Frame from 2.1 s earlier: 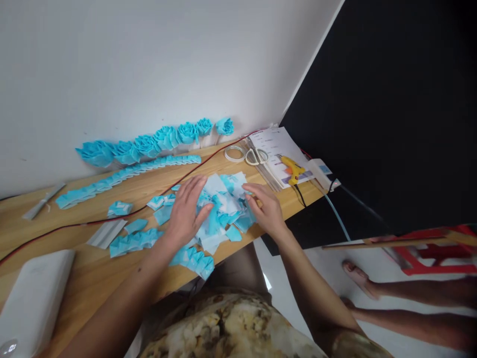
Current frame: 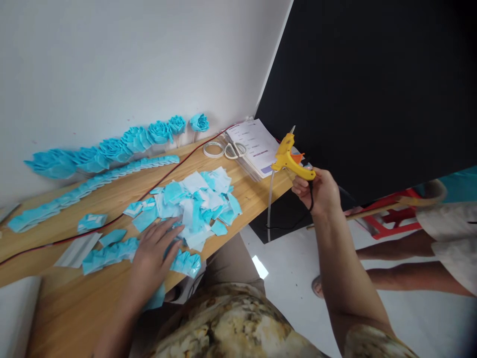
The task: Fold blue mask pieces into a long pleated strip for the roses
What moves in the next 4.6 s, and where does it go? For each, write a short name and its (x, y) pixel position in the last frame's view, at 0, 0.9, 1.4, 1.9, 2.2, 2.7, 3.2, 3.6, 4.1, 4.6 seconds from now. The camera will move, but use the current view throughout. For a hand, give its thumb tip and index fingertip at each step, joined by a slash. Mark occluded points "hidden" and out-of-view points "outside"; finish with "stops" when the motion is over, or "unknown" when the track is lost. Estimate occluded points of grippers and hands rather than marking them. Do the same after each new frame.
yellow hot glue gun: (288, 158) (271, 187) (320, 164) (265, 160) (263, 160) (257, 163) stops
pile of blue and white mask pieces: (195, 204) (195, 204) (195, 204) (195, 204) (195, 204) (195, 204) (195, 204) (192, 208) (215, 179) (213, 180)
short pleated blue strip: (133, 250) (133, 250) (133, 250) (133, 250) (133, 250) (133, 250) (133, 250) (133, 250) (191, 210) (208, 208)
left hand: (178, 241)/(184, 228) (277, 218)/(280, 201) (283, 268)/(283, 275) (274, 276)/(276, 281) (273, 271)/(269, 274) (254, 238)/(251, 243) (185, 327)/(204, 299) (143, 292)/(151, 277) (204, 254)/(212, 243) (187, 220)/(192, 218)
right hand: (309, 166)/(309, 176) (298, 201)/(297, 210) (314, 191)/(313, 176) (269, 172)/(273, 167) (267, 170)/(269, 167) (249, 243)/(242, 237) unknown

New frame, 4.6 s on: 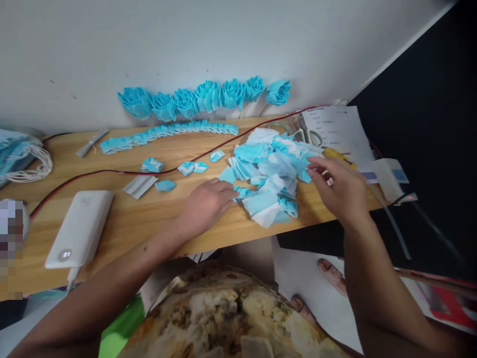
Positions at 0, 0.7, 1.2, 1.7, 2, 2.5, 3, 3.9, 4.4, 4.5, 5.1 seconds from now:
pile of blue and white mask pieces: (272, 167) (277, 162) (268, 163) (276, 164) (266, 166) (276, 164) (280, 157) stops
short pleated blue strip: (257, 196) (245, 203) (217, 200) (200, 200) (194, 194) (192, 199) (185, 200) stops
folded blue and white petal: (153, 165) (153, 165) (153, 165) (153, 165) (153, 165) (153, 165) (153, 165) (145, 166) stops
folded blue petal: (165, 185) (165, 185) (165, 185) (165, 185) (165, 185) (165, 185) (165, 185) hidden hidden hidden (157, 143)
folded blue and white petal: (192, 168) (192, 168) (192, 168) (192, 168) (192, 168) (192, 168) (192, 168) (186, 146) (180, 146) stops
folded blue and white petal: (217, 155) (217, 155) (217, 155) (217, 155) (217, 155) (217, 155) (214, 159) (203, 150) (208, 143) (211, 143) (206, 148)
left hand: (232, 199)/(236, 198) (213, 197)/(215, 198) (203, 200)/(202, 203) (166, 206)/(173, 191) (167, 209)/(169, 188) (152, 207)/(157, 196) (147, 186)/(158, 185) (153, 166)/(151, 182) (138, 152)/(145, 155) (145, 156)/(148, 160) (155, 143)/(156, 145)
right hand: (308, 173)/(299, 163) (287, 196)/(280, 193) (235, 220)/(225, 225) (304, 160)/(317, 140) (296, 155)/(289, 136) (241, 174)/(250, 177) (210, 169)/(202, 161) (196, 151)/(192, 150) (215, 136)/(213, 134) (219, 135)/(218, 134) (208, 154)/(208, 142)

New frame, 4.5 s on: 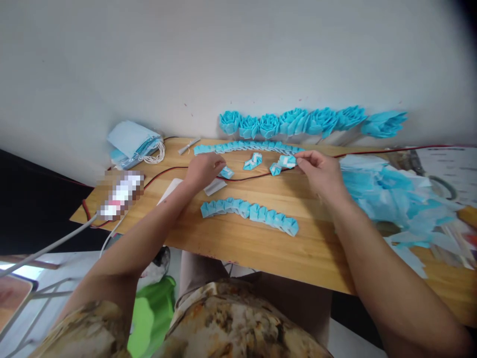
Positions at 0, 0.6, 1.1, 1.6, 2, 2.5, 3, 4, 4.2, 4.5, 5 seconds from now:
folded blue and white petal: (226, 172) (226, 172) (226, 172) (226, 172) (223, 168) (245, 161) (260, 164) hidden hidden hidden hidden
folded blue petal: hidden (236, 155) (257, 163) (265, 164) (265, 164) (265, 164) (272, 164) (340, 156) (353, 156) (285, 156) (244, 158)
folded blue and white petal: (253, 161) (253, 161) (253, 161) (253, 161) (253, 161) (253, 161) (267, 163) (340, 156) (351, 156) (283, 156) (253, 159)
folded blue and white petal: (283, 164) (276, 168) (283, 162) (276, 186) (276, 186) (276, 186) (275, 168) (341, 159) (355, 159) (286, 158) (254, 173)
left hand: (223, 163)/(223, 167) (236, 155)/(236, 157) (255, 161)/(257, 163) (232, 151)/(240, 141) (218, 166)/(221, 161) (238, 158)/(246, 149) unknown
right hand: (296, 158)/(293, 157) (276, 173)/(278, 162) (286, 167)/(279, 160) (291, 163)/(285, 152) (277, 167)/(270, 155) (275, 195)/(270, 164) (278, 171)/(272, 163) (337, 151)/(339, 152) (349, 153)/(352, 151) (282, 161)/(278, 151) (269, 162)/(259, 148)

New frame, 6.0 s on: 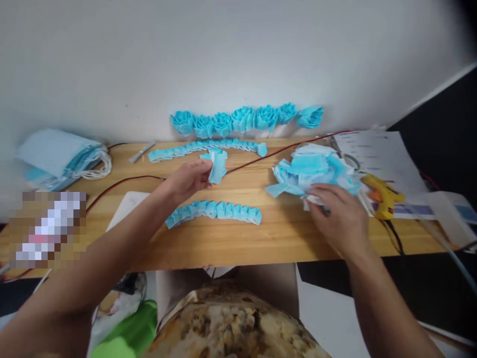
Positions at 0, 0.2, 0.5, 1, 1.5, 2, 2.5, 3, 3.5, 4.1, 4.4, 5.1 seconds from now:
pile of blue and white mask pieces: (317, 176) (310, 169) (311, 179) stops
short pleated blue strip: (215, 210) (215, 210) (215, 210) (215, 210) (215, 210) (215, 210) (215, 210) (215, 210) (209, 209) (214, 206) (217, 203) (223, 203)
white pleated mask rectangle: (217, 166) (222, 166) (224, 170) (228, 167) (231, 165) (234, 162) (241, 164) stops
left hand: (217, 163)/(212, 171) (222, 161)/(219, 168) (224, 165)/(219, 173) (178, 156)/(182, 156) (180, 167)/(186, 166) (183, 169)/(189, 169) (188, 184)/(194, 184) (173, 182)/(179, 177) (177, 213)/(178, 215) (184, 194)/(188, 192) (185, 183)/(184, 168) (191, 195)/(189, 175)
right hand: (309, 196)/(303, 192) (311, 184)/(309, 170) (291, 174)/(290, 158) (249, 151)/(241, 145) (227, 152)/(218, 149) (231, 154)/(214, 153) (232, 174)/(231, 173) (237, 175)/(232, 173) (227, 207)/(227, 205) (217, 203)/(208, 188) (203, 198)/(214, 200) (208, 205)/(201, 187)

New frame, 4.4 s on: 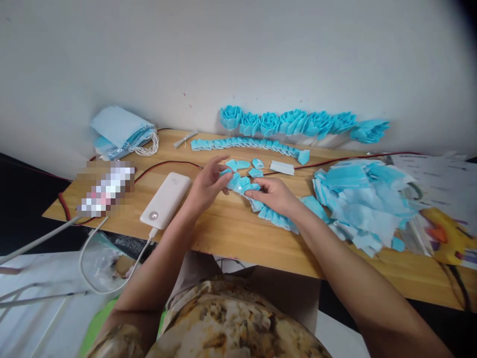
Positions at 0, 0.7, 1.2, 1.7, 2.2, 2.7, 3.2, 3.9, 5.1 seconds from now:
short pleated blue strip: (257, 200) (261, 203) (253, 212) (255, 211) (256, 212) (262, 211) (251, 206) stops
left hand: (232, 174)/(231, 160) (231, 187)/(230, 168) (217, 201)/(222, 188) (230, 210)/(238, 211) (228, 210)/(235, 211) (228, 205)/(239, 204) (231, 200)/(231, 199) (235, 206)/(241, 205) (235, 208)/(242, 207)
right hand: (244, 193)/(252, 197) (247, 201)/(240, 182) (239, 211)/(233, 181) (237, 208)/(230, 182) (242, 209)/(233, 180) (285, 186)/(278, 190) (248, 211)/(244, 209) (251, 211)/(247, 213) (255, 209)/(244, 199)

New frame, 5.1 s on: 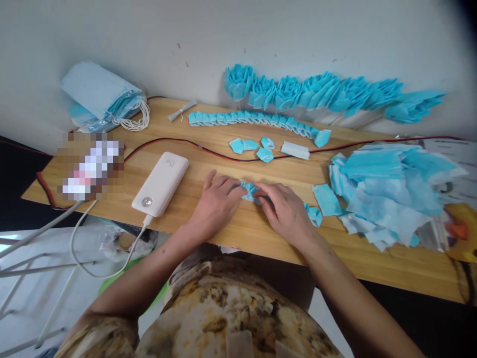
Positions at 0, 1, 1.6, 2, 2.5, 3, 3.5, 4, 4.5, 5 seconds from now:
pile of blue and white mask pieces: (388, 191) (388, 191) (388, 191) (388, 191) (388, 191) (388, 191) (388, 191) (385, 184) (369, 191) (379, 198)
short pleated blue strip: (258, 195) (261, 195) (258, 195) (256, 201) (258, 202) (260, 202) (266, 203) stops
left hand: (238, 196)/(246, 194) (238, 197)/(247, 196) (236, 199)/(248, 197) (224, 198)/(241, 200) (233, 207)/(245, 208) (236, 207)/(244, 207) (234, 212)/(246, 211) (235, 215)/(235, 219) (233, 214)/(233, 218) (233, 212)/(233, 219)
right hand: (262, 198)/(250, 186) (271, 205)/(255, 198) (262, 188)/(250, 187) (262, 191)/(246, 190) (265, 193)/(248, 193) (274, 187)/(255, 183) (386, 205)/(369, 190) (344, 217)/(324, 205) (363, 175)/(405, 140) (366, 193)/(366, 182)

